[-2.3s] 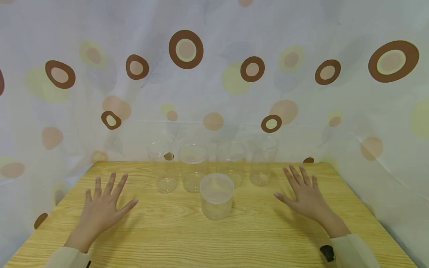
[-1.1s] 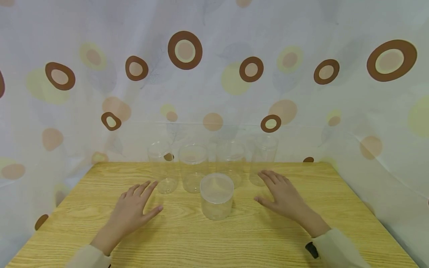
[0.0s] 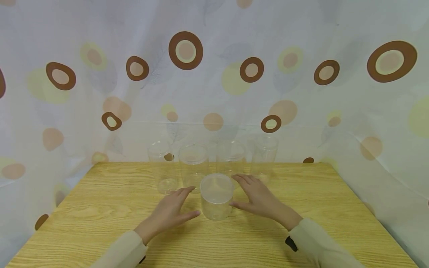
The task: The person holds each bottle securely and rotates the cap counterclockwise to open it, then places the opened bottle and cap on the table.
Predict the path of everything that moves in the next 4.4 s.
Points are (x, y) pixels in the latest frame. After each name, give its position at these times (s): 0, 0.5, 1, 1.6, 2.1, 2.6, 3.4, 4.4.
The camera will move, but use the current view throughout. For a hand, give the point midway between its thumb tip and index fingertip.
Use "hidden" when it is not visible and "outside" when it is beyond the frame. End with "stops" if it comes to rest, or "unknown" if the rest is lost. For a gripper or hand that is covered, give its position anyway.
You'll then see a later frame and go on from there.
left hand: (203, 196) (210, 193) (216, 193) (216, 193) (217, 192) (217, 193) (216, 195) (216, 192)
right hand: (235, 187) (228, 187) (226, 186) (226, 186) (226, 184) (226, 184) (223, 185) (221, 180)

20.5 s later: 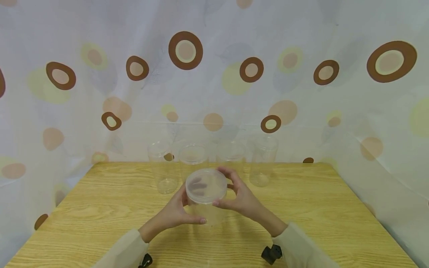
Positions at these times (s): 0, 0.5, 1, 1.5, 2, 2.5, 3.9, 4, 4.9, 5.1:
short clear plastic jar: (206, 202) (208, 205) (206, 200) (206, 202) (208, 205) (206, 200) (194, 202) (189, 201) (140, 195) (132, 193)
translucent round plastic lid: (206, 185) (208, 188) (206, 183) (207, 185) (208, 188) (207, 184) (232, 172) (236, 173) (282, 179) (291, 179)
left hand: (208, 194) (209, 196) (207, 191) (208, 193) (209, 196) (208, 192) (196, 195) (191, 194) (143, 190) (134, 188)
right hand: (220, 183) (220, 182) (221, 180) (218, 182) (220, 181) (218, 179) (240, 169) (245, 169) (288, 173) (296, 173)

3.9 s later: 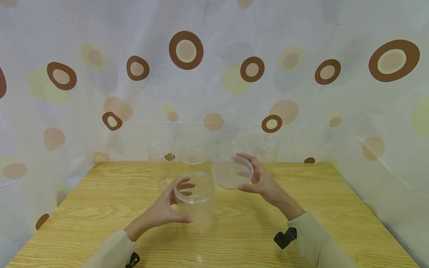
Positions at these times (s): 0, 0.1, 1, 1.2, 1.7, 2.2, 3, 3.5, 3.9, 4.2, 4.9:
short clear plastic jar: (194, 202) (190, 201) (140, 195) (132, 193) (125, 188) (124, 188) (122, 191) stops
translucent round plastic lid: (233, 172) (237, 173) (283, 179) (292, 179) (301, 183) (305, 192) (305, 199) stops
left hand: (197, 195) (192, 194) (144, 190) (135, 188) (130, 184) (129, 185) (126, 189) (124, 188) (120, 182) (122, 174) (146, 164)
right hand: (241, 169) (246, 169) (289, 173) (297, 173) (301, 176) (300, 184) (296, 193) (297, 192) (298, 179) (298, 167) (272, 146)

